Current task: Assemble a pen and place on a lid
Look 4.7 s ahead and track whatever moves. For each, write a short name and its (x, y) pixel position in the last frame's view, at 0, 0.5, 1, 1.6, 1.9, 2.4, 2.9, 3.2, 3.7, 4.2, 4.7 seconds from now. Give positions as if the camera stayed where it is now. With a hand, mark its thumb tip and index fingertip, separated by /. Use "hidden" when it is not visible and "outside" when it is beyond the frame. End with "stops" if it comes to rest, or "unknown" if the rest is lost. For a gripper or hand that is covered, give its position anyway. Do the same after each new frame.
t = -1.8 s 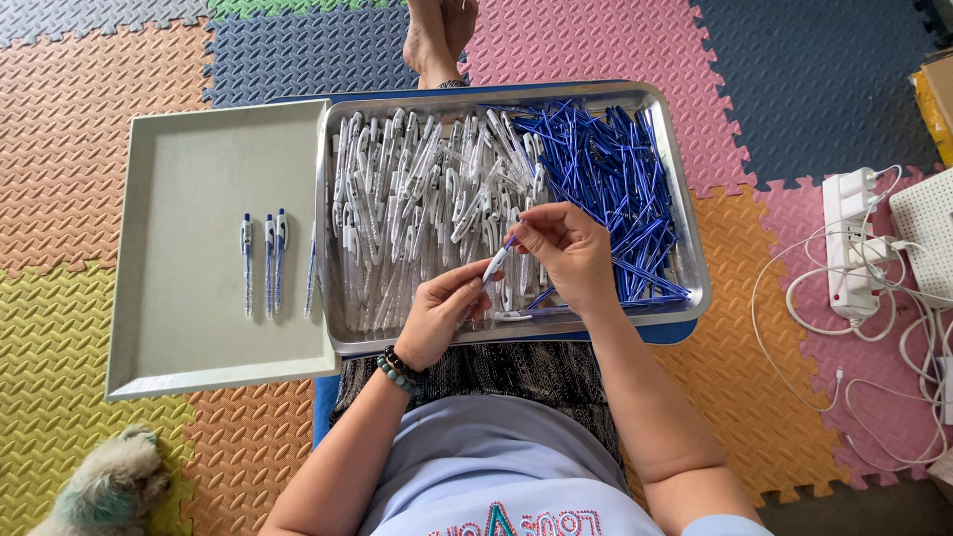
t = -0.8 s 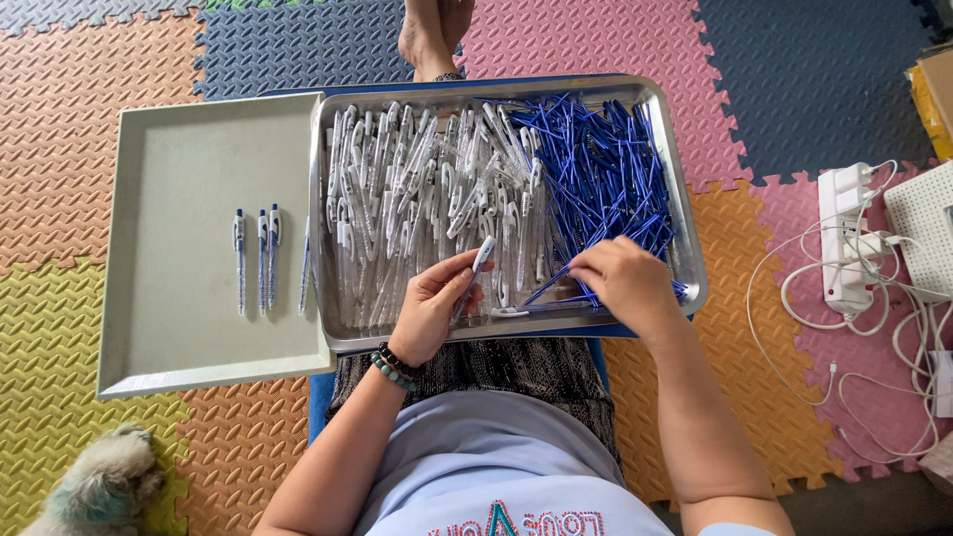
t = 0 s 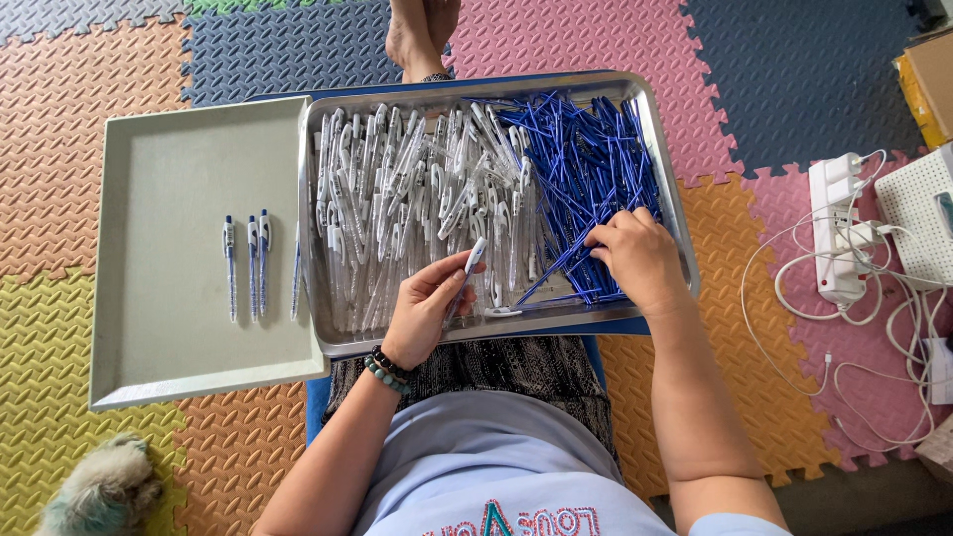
small blue pen plunger: hidden (548, 233) (505, 245) (493, 225) (480, 216) (475, 223) (473, 235) (478, 228) (478, 236) hidden hidden
right hand: (593, 254)/(595, 249) (553, 240)/(546, 230) (517, 245)/(509, 241) (489, 221)/(485, 202) (472, 218)/(479, 195) (475, 216)/(473, 199) (474, 223)/(475, 211) (485, 214)/(479, 212) (479, 229)/(477, 229) (477, 230)/(480, 234) (475, 231)/(486, 238)

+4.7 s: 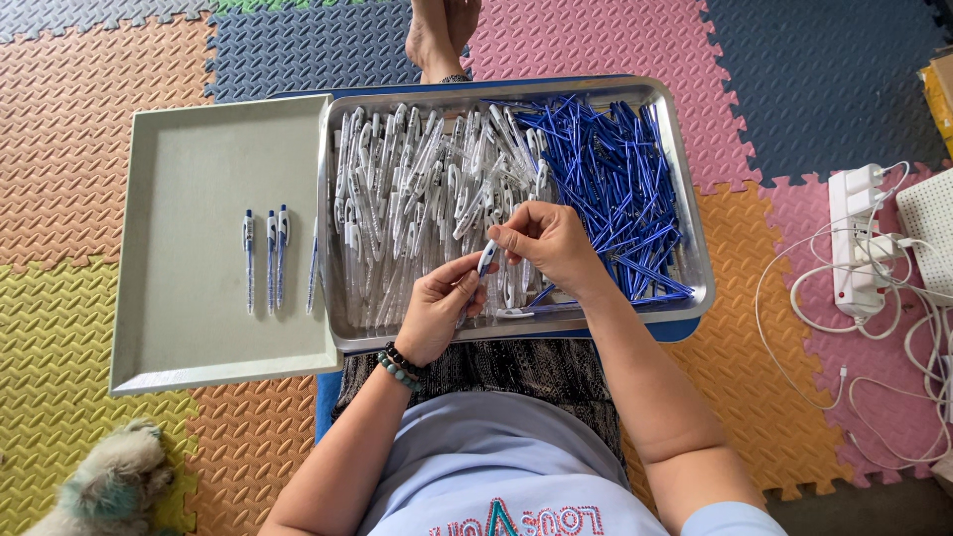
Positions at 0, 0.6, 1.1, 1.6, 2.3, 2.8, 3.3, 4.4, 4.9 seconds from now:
clear pen barrel with white clip: (478, 275) (479, 276) (479, 278) (480, 277) (375, 234) (301, 257) stops
clear pen barrel with white clip: (490, 314) (490, 314) (490, 314) (490, 314) (490, 314) (490, 314) (490, 314) (488, 310) (474, 289)
left hand: (477, 273)/(486, 251) (477, 274)/(488, 252) (477, 273)/(489, 254) (477, 273)/(487, 252) (376, 244)/(376, 217) (306, 264)/(287, 239) (437, 275)/(434, 261) (492, 314)/(494, 299) (481, 315)/(480, 307)
right hand: (490, 231)/(500, 238) (488, 228)/(506, 240) (489, 234)/(500, 237) (489, 230)/(505, 237) (559, 220)/(557, 210) (618, 224)/(617, 219) (571, 288)/(571, 285) (554, 293)/(559, 290) (554, 277)/(555, 275)

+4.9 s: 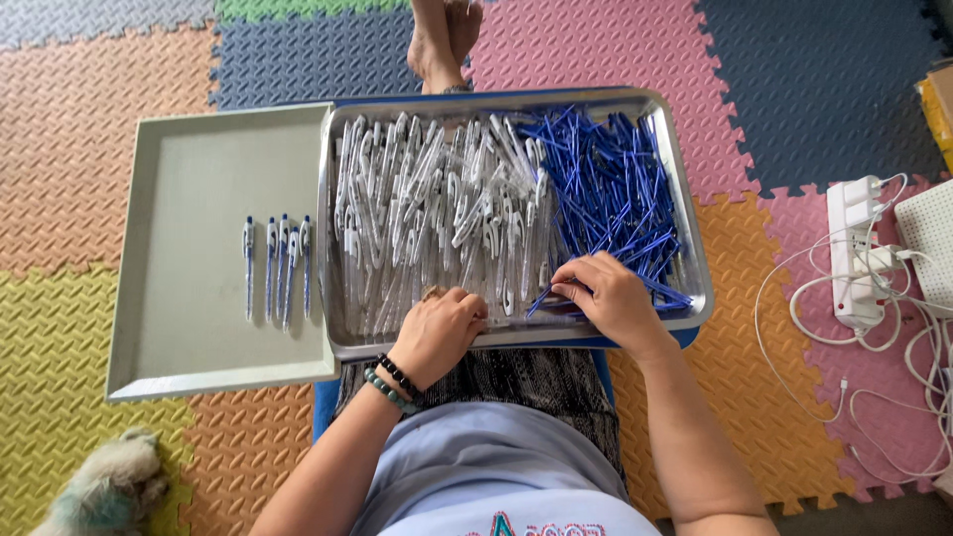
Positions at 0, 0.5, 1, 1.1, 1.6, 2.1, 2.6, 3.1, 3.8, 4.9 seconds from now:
clear pen barrel with white clip: (472, 298) (454, 271) (487, 282) (486, 283) (488, 282) (488, 273) (486, 271) (484, 270) (484, 271) (493, 281)
left hand: (479, 325)/(478, 317) (445, 253)/(463, 231) (503, 287)/(498, 251) (500, 288)/(496, 255) (502, 288)/(500, 261) (485, 274)/(484, 245) (480, 272)/(484, 246) (477, 270)/(481, 246) (477, 272)/(485, 250) (484, 277)/(498, 256)
right hand: (553, 287)/(554, 285) (566, 257)/(567, 250) (513, 238)/(523, 225) (510, 242)/(520, 231) (507, 250)/(514, 241) (572, 236)/(571, 236) (597, 239)/(604, 233) (598, 247)/(598, 246) (572, 269)/(574, 264) (580, 244)/(599, 243)

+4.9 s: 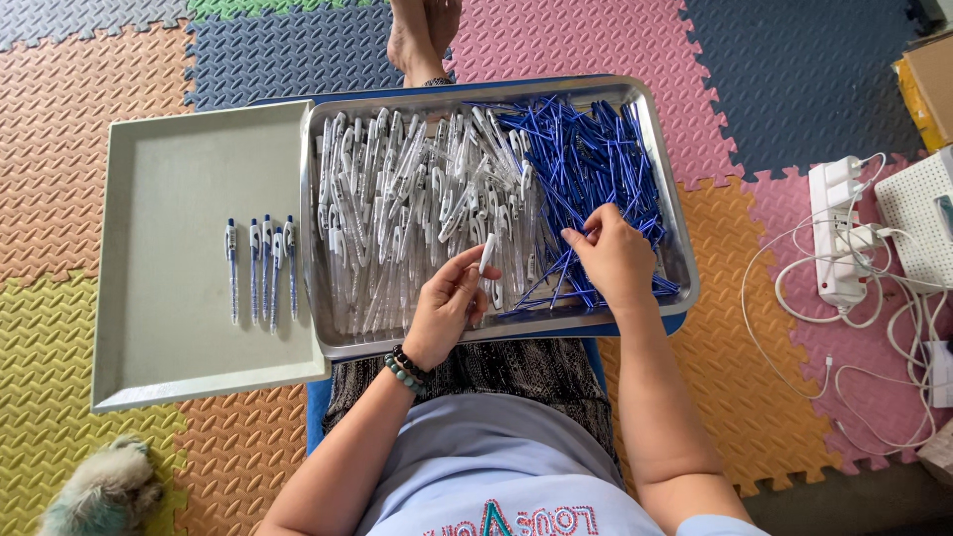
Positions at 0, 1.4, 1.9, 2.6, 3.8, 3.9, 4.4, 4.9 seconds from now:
blue ink refill: (567, 256) (513, 240) hidden hidden hidden hidden hidden hidden
small blue pen plunger: hidden hidden hidden (601, 248) (519, 228) (517, 228) (511, 233) (506, 247)
right hand: (567, 233)/(586, 233) (524, 213)/(529, 210) (617, 267)/(620, 268) (587, 260)/(596, 244) (517, 227)/(519, 209) (517, 229)/(516, 209) (509, 236)/(510, 223) (502, 238)/(509, 239)

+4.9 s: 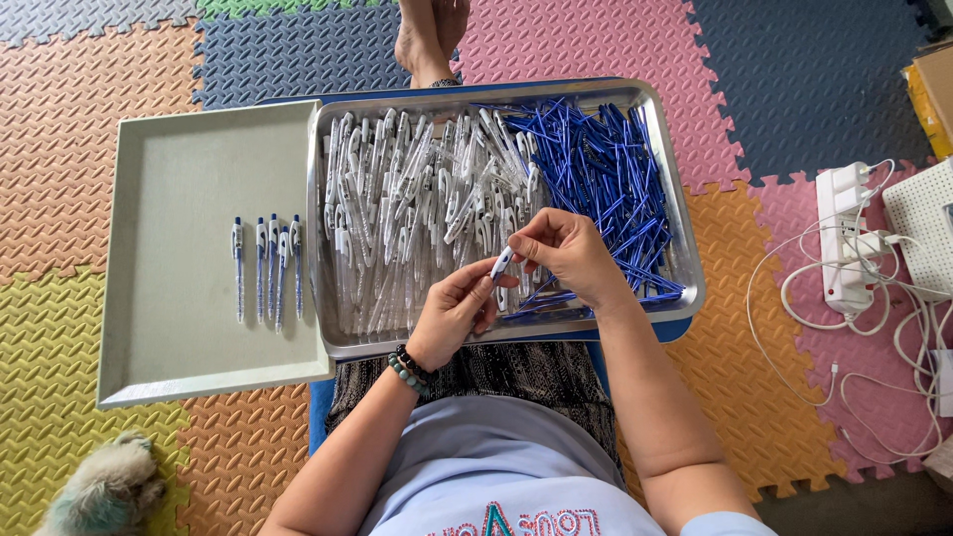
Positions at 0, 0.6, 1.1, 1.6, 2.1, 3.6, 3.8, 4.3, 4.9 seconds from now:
clear pen barrel with white clip: (490, 280) (490, 279) (489, 281) (491, 279) (493, 281) (253, 278) stops
left hand: (490, 280)/(503, 259) (489, 283)/(502, 257) (491, 284)/(502, 256) (491, 286)/(502, 260) (489, 288)/(498, 264) (408, 253)/(406, 241) (470, 276)/(463, 263) (527, 263)/(514, 258) (505, 288)/(507, 264)
right hand: (508, 239)/(514, 241) (511, 233)/(513, 237) (508, 234)/(516, 243) (508, 232)/(525, 248) (504, 229)/(528, 252) (527, 305)/(530, 298) (530, 302)/(536, 300) (532, 306)/(536, 297) (554, 225)/(562, 216)

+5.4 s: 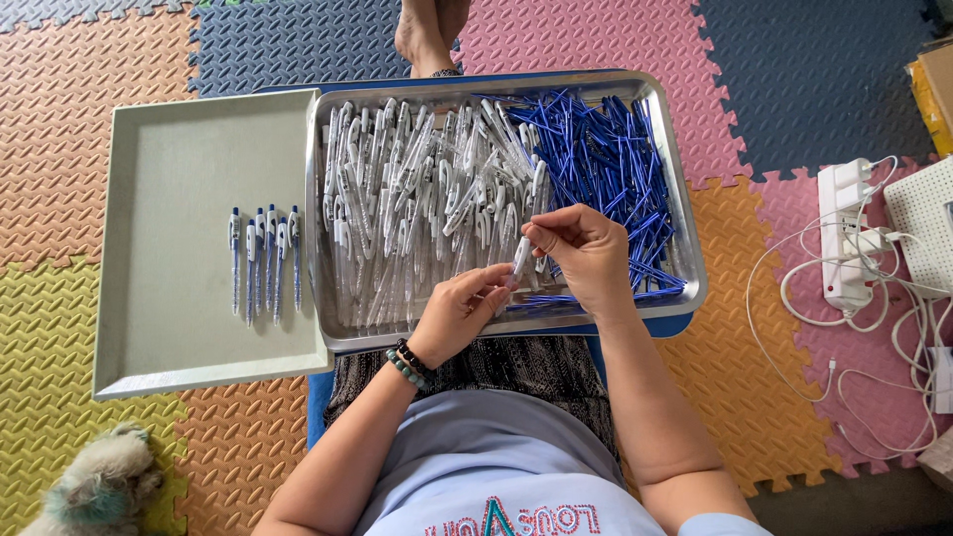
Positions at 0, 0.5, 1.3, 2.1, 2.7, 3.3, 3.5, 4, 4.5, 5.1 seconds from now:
clear pen barrel with white clip: (512, 277) (503, 272) (493, 263) (498, 267) (495, 272) (503, 280) (501, 277) stops
blue ink refill: hidden hidden hidden (544, 259) (578, 230) (551, 221) (529, 231) hidden hidden hidden
right hand: (529, 229)/(536, 221) (555, 223)/(553, 219) (552, 258)/(555, 252) (534, 261)/(554, 229) (571, 224)/(584, 200) (566, 173)/(546, 157) (530, 203)/(546, 169) (529, 234)/(532, 229) (527, 230)/(528, 230) (528, 218)/(526, 218)

